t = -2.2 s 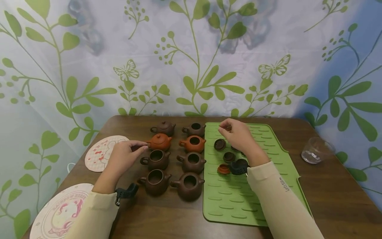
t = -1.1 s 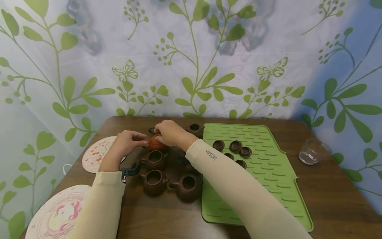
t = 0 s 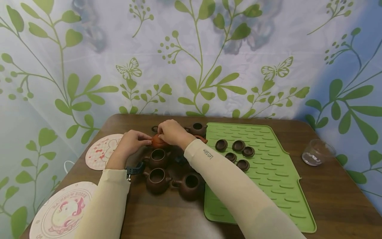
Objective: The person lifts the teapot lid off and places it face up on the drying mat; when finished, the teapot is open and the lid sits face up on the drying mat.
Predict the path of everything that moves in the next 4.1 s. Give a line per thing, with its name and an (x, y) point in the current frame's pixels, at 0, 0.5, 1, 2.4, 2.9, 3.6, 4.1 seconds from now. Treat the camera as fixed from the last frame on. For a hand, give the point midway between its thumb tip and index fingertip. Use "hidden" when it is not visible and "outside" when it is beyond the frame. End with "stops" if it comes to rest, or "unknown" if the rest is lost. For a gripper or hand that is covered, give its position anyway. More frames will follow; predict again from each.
orange clay teapot lid: (158, 138) (158, 138) (159, 137) (195, 128) (222, 128) (244, 136) (258, 139)
right hand: (161, 135) (161, 136) (161, 135) (200, 119) (226, 122) (243, 135) (258, 137)

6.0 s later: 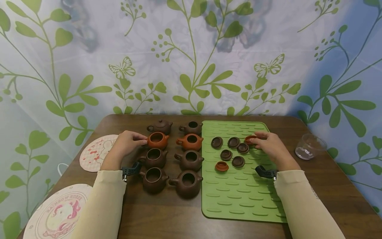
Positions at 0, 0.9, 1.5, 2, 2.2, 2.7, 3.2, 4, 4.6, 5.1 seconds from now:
right hand: (255, 135) (260, 133) (259, 131) (241, 127) (228, 122) (195, 116) (175, 114) (160, 120) stops

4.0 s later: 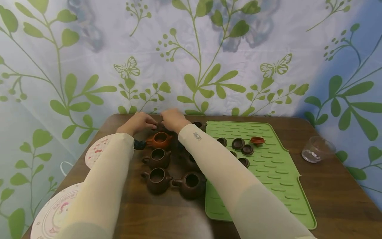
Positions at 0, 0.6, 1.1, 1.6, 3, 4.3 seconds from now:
dark brown clay teapot lid: hidden hidden hidden (166, 118) (200, 113) (259, 143)
right hand: (164, 120) (165, 121) (165, 119) (167, 118) (203, 106) (257, 142)

